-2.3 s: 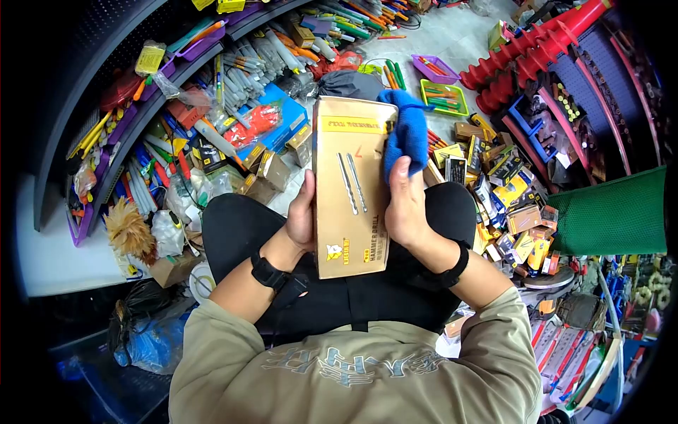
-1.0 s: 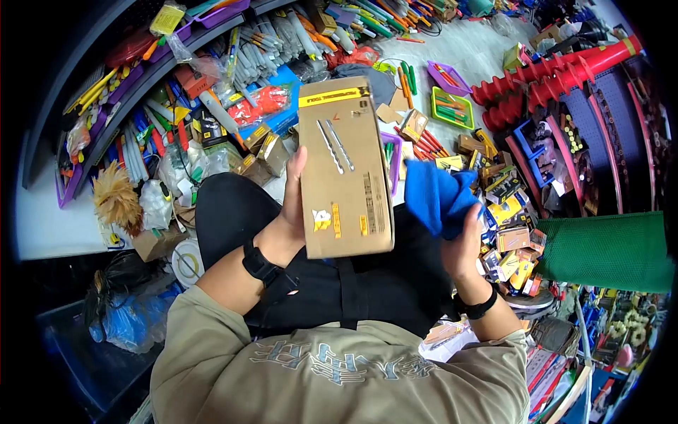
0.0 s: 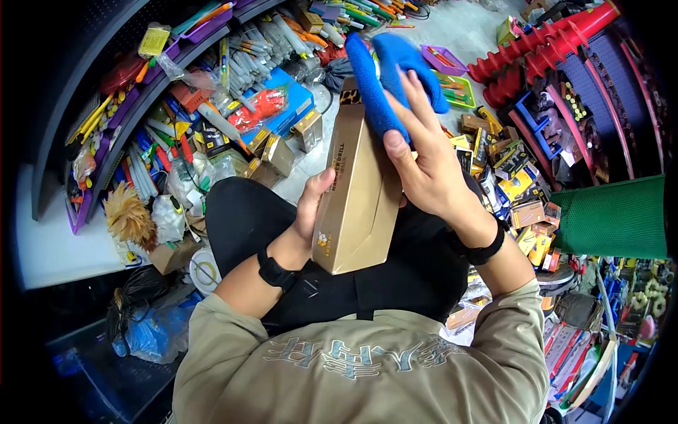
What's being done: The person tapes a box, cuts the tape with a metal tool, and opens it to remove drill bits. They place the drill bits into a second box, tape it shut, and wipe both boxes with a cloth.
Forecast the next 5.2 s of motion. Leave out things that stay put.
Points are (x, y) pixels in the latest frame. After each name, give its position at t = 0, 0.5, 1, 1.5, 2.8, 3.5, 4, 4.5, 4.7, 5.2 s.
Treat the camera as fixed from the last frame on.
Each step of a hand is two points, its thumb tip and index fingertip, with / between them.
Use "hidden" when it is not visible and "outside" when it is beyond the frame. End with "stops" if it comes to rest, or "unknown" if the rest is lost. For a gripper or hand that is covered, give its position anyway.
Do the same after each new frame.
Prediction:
tan hammer drill bit box: (358, 185) (352, 165) (379, 180) (403, 188) (398, 183) (355, 157) (330, 149) (322, 138) (326, 140) (389, 201)
blue cloth: (390, 79) (411, 225) (421, 258) stops
left hand: (320, 164)/(370, 153) (334, 169)/(370, 147) (374, 198)/(383, 151) (351, 242)/(380, 177) (387, 199)/(382, 160) (307, 132)/(342, 135) (322, 128)/(354, 127) (258, 123)/(300, 104) (259, 123)/(295, 106) (363, 195)/(353, 163)
right hand: (375, 149)/(367, 102) (431, 283)/(431, 268) (463, 226)/(458, 185) (440, 213)/(415, 137) (400, 203)/(410, 148) (376, 209)/(377, 112) (367, 214)/(357, 155) (370, 216)/(348, 142) (364, 209)/(349, 142) (395, 215)/(372, 157)

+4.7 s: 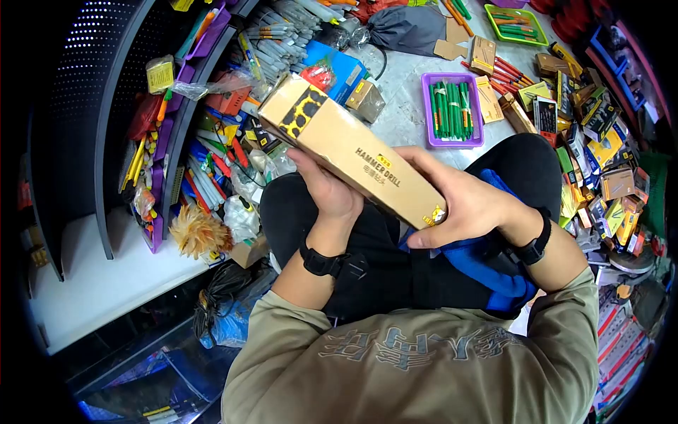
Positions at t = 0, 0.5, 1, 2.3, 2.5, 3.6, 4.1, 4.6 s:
tan hammer drill bit box: (353, 154) (436, 240) (355, 184) (349, 166) (337, 159) (265, 310) (270, 307) (284, 295)
left hand: (268, 154)/(313, 109) (395, 246)/(379, 203) (370, 194)/(334, 165) (357, 175)/(330, 157) (348, 171)/(319, 155) (279, 301)/(245, 286) (287, 304)/(252, 296) (298, 304)/(265, 288)
right hand: (409, 243)/(383, 152) (453, 239)/(421, 162) (363, 214)/(345, 131) (357, 201)/(345, 136) (343, 192)/(326, 130) (280, 327)/(232, 287) (285, 312)/(244, 297) (297, 296)/(267, 282)

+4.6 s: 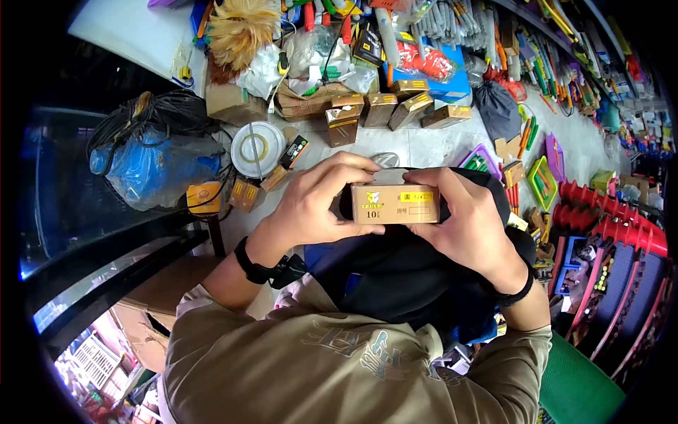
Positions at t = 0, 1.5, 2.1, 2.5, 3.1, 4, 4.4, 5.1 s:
tan hammer drill bit box: (395, 202) (411, 136) (405, 145) (397, 140) (343, 131) (372, 136) hidden hidden
blue cloth: (468, 298) (468, 298) (468, 298) (468, 298) (468, 298) (460, 275) (475, 268) (439, 275)
drill bit in clear plastic tube: hidden hidden hidden hidden hidden hidden (547, 331) (459, 288)
brown box with yellow label: (341, 125) (313, 120) (313, 117) (312, 115) (312, 115) hidden hidden hidden
brown box with yellow label: (347, 104) (317, 110) (317, 108) (317, 106) (317, 106) hidden hidden hidden
left hand: (376, 223)/(366, 173) (309, 128)/(312, 99) (344, 129)/(335, 87) (383, 150)/(386, 122) (344, 133)/(343, 119) (376, 103)/(372, 99) (558, 264)/(555, 260) (465, 301)/(480, 297)
right hand: (412, 217)/(418, 177) (435, 133)/(428, 110) (428, 145)/(426, 121) (424, 142)/(425, 116) (539, 213)/(547, 191) (495, 319)/(500, 311) (495, 335)/(509, 317) (435, 274)/(434, 276)

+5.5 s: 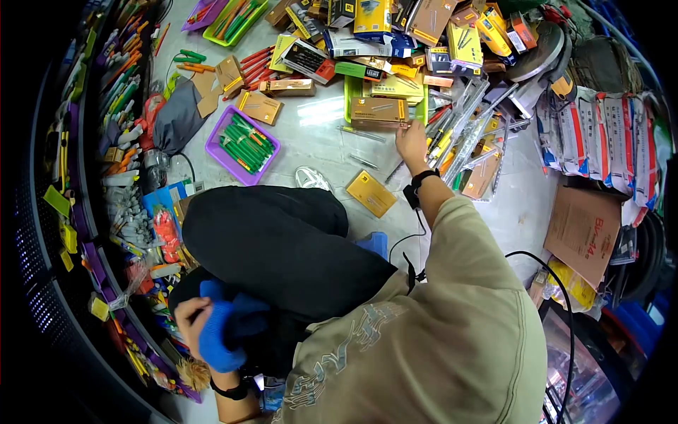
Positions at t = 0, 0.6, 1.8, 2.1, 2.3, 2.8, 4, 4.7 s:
blue cloth: (228, 323) (209, 284) (192, 327) (213, 343) (206, 333) (179, 345) (150, 352) (164, 368)
tan hammer drill bit box: (379, 112) (374, 113) (156, 341) (153, 347) (144, 344) (165, 364) (158, 380) (176, 388)
left hand: (223, 314)/(214, 305) (188, 294)/(172, 283) (190, 367)/(146, 320) (157, 360)/(141, 339) (150, 366)/(135, 330) (153, 384)/(143, 358) (142, 410)/(124, 378) (157, 421)/(132, 384)
right hand: (397, 127)/(408, 122) (392, 102)/(391, 109) (188, 385)/(167, 337) (198, 377)/(152, 359) (191, 374)/(142, 351) (187, 387)/(150, 347) (208, 390)/(169, 394) (208, 374)/(172, 374)

